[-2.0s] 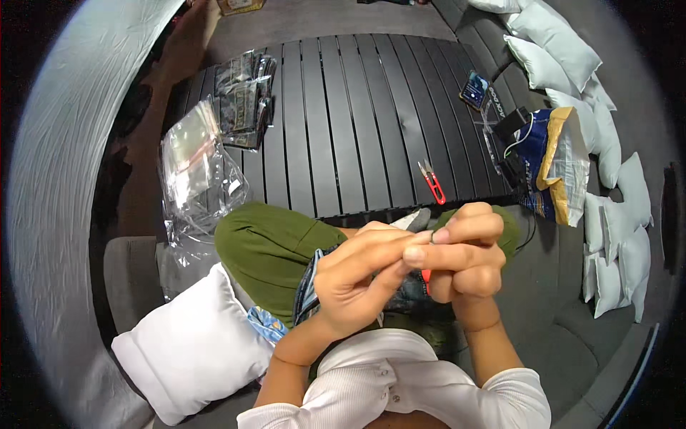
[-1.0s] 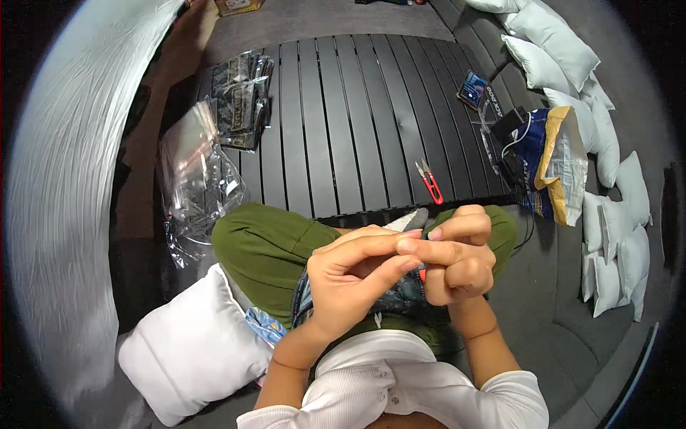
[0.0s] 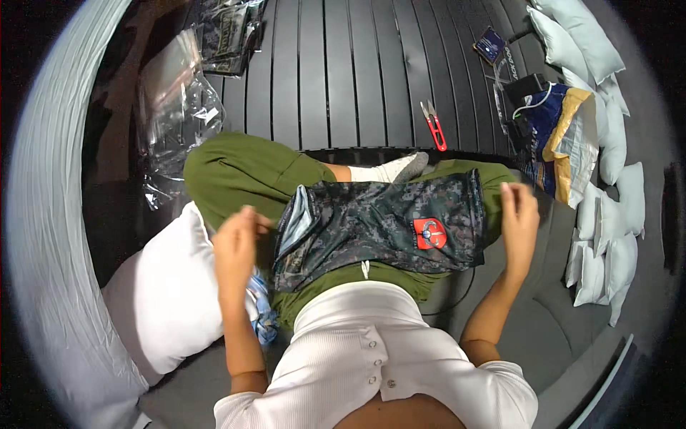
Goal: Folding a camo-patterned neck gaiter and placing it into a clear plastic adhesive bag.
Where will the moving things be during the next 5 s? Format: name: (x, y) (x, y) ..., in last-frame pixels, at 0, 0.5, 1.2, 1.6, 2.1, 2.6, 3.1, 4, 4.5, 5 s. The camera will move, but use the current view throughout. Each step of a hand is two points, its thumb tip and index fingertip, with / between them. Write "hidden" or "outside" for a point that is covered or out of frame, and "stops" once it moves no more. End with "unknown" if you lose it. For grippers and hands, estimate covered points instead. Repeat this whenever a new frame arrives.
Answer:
camo neck gaiter with red emblem: (377, 225) (382, 244) (272, 321) (275, 211) (345, 106) (362, 98) (362, 25) (357, 68) (347, 70) (346, 70)
left hand: (247, 211)/(261, 225) (283, 235)/(278, 234) (134, 244)/(148, 236) (145, 187)/(159, 176) (231, 85)/(241, 90) (247, 78)/(250, 97) (206, 39)/(210, 48) (251, 97)/(247, 109) (257, 95)/(253, 102) (258, 92)/(256, 102)
right hand: (506, 185)/(510, 188) (500, 219)/(500, 219) (558, 186)/(557, 166) (541, 131)/(539, 108) (446, 87)/(444, 79) (448, 90)/(443, 86) (506, 63)/(491, 50) (450, 95)/(452, 93) (457, 97)/(465, 97) (454, 96)/(458, 92)

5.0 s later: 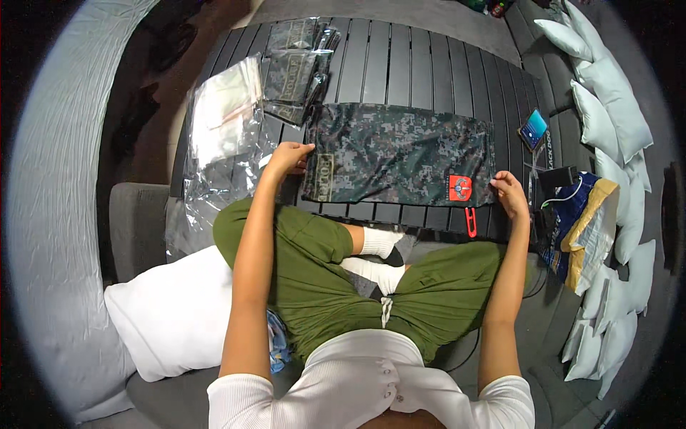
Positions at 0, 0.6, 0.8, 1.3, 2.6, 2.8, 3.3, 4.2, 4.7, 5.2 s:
camo neck gaiter with red emblem: (403, 154) (446, 132) (406, 79) (383, 167) (383, 166) (394, 166) (423, 167) (421, 168) (420, 159) (408, 137)
left hand: (314, 146)/(310, 154) (362, 189)/(364, 191) (435, 234)/(447, 234) (288, 154)/(283, 155) (295, 163)/(283, 171) (257, 129)/(259, 132) (215, 113)/(225, 109) (247, 82)/(251, 97) (253, 88)/(256, 95) (290, 67)/(290, 64)
right hand: (491, 181)/(496, 178) (485, 14)/(482, 4) (292, 81)/(296, 63) (484, 182)/(485, 184) (482, 179)/(481, 170) (507, 182)/(508, 172) (559, 192)/(564, 183) (559, 187)/(564, 188) (558, 183)/(562, 182) (528, 133)/(533, 125)

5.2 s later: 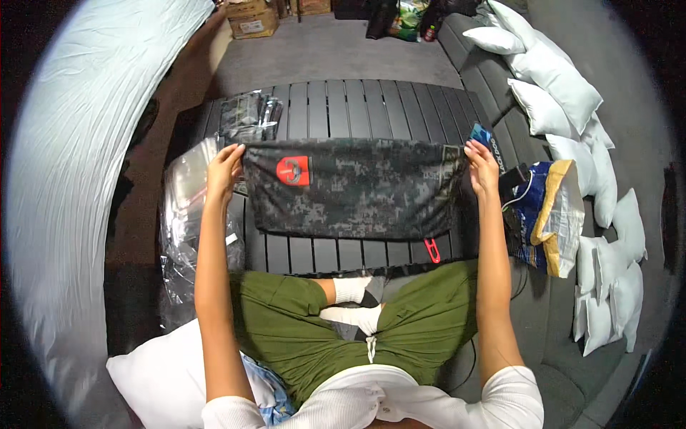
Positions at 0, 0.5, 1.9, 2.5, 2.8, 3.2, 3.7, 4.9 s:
camo neck gaiter with red emblem: (354, 189) (359, 146) (374, 156) (379, 179) (374, 175) (375, 171) (376, 167) (375, 192)
red thread snips: (431, 247) (431, 247) (431, 247) (431, 247) (431, 247) (431, 247) (431, 247) (471, 244)
left hand: (240, 146)/(240, 143) (234, 167)/(235, 153) (267, 182)/(268, 179) (278, 175)/(279, 173) (277, 158)/(274, 157) (282, 148)/(277, 148) (294, 150)/(291, 144) (288, 195)/(277, 184)
right hand: (467, 149)/(471, 140) (482, 156)/(486, 147) (490, 187)/(496, 189) (473, 180)/(476, 179) (456, 159)/(456, 159) (458, 157)/(457, 156) (456, 158)/(458, 151) (481, 231)/(483, 221)

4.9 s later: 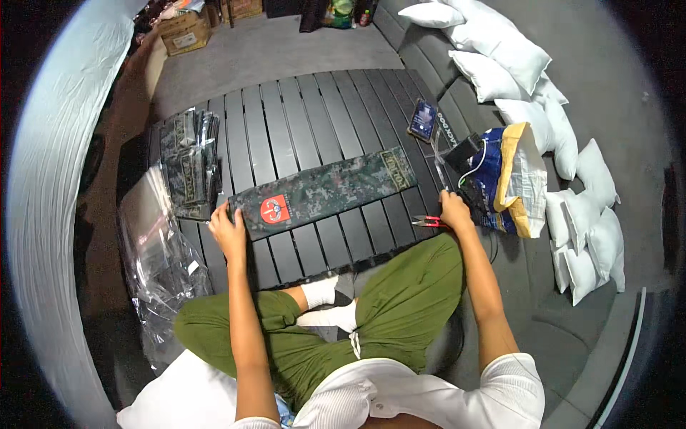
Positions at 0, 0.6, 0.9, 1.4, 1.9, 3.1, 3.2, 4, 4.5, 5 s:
camo neck gaiter with red emblem: (325, 190) (321, 193) (323, 191) (321, 194) (323, 178) (309, 167) (306, 132) (318, 201) (318, 114) (318, 175)
red thread snips: (432, 222) (433, 205) (438, 213) stops
left hand: (238, 211)/(225, 202) (226, 207)/(222, 209) (230, 200)/(224, 207) (232, 201)/(228, 207) (204, 207)/(204, 210) (185, 161)/(178, 157) (173, 159)/(159, 148) (227, 246)/(227, 244) (189, 124)/(188, 120) (227, 211)/(229, 208)
right hand: (441, 207)/(441, 197) (432, 209)/(439, 202) (407, 151)/(413, 154) (396, 147)/(405, 152) (441, 135)/(432, 132) (432, 118)/(431, 111) (444, 112)/(442, 107) (429, 198)/(427, 193) (452, 101)/(452, 95) (425, 188)/(421, 179)

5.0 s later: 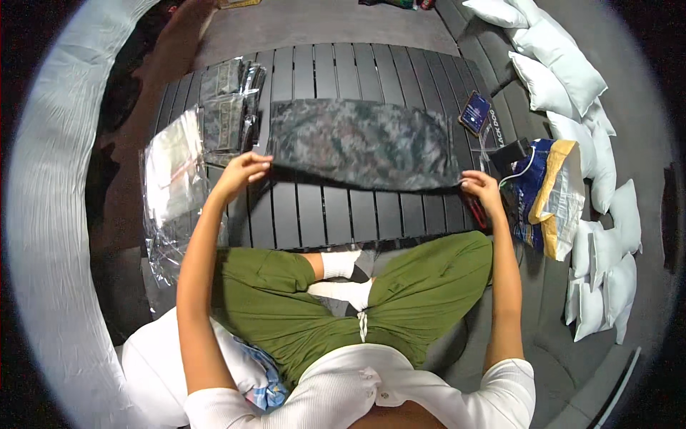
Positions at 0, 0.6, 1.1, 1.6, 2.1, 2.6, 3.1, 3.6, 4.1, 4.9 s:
camo neck gaiter with red emblem: (364, 145) (362, 148) (366, 144) (367, 144) (367, 144) (361, 171) (356, 175) (373, 186) (376, 154) (353, 174)
left hand: (264, 164)/(266, 161) (264, 135)/(263, 138) (267, 121)/(261, 123) (286, 127)/(281, 120) (298, 169)/(290, 147) (282, 174)/(272, 155) (386, 177)/(389, 169) (408, 154)/(418, 158) (281, 136)/(314, 138) (251, 181)/(246, 186)
right hand: (467, 182)/(466, 173) (461, 140)/(468, 129) (455, 135)/(461, 126) (452, 133)/(456, 122) (415, 168)/(421, 144) (436, 163)/(447, 164) (434, 158)/(440, 155) (430, 219)/(394, 207) (464, 165)/(445, 147) (451, 168)/(458, 162)

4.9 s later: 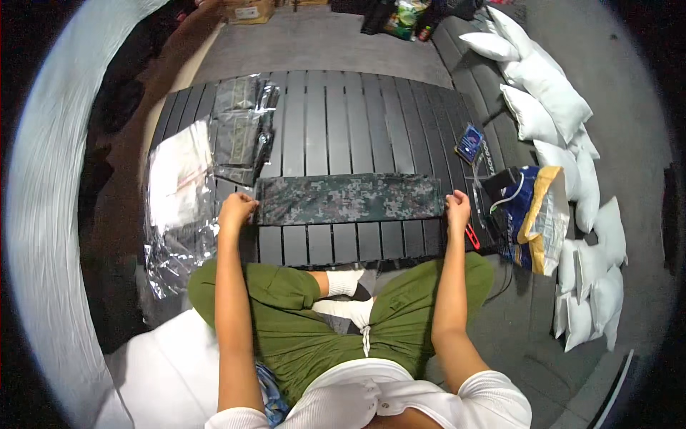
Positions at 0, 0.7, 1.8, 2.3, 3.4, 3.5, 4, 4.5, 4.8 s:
camo neck gaiter with red emblem: (352, 198) (351, 198) (350, 200) (340, 199) (340, 196) (351, 195) (337, 197) (313, 197) (309, 201)
left hand: (252, 200)/(245, 205) (258, 186)/(249, 187) (246, 191)/(238, 196) (283, 191)/(263, 175) (335, 198)/(337, 189) (342, 194)/(346, 190) (331, 187)/(348, 185) (294, 186)/(294, 196) (267, 195)/(260, 195)
right hand: (441, 194)/(447, 188) (432, 182)/(436, 181) (441, 175)/(445, 175) (399, 193)/(406, 173) (413, 191)/(427, 181) (432, 196)/(448, 190) (393, 185)/(413, 161) (330, 265)/(331, 234) (375, 248)/(380, 225)

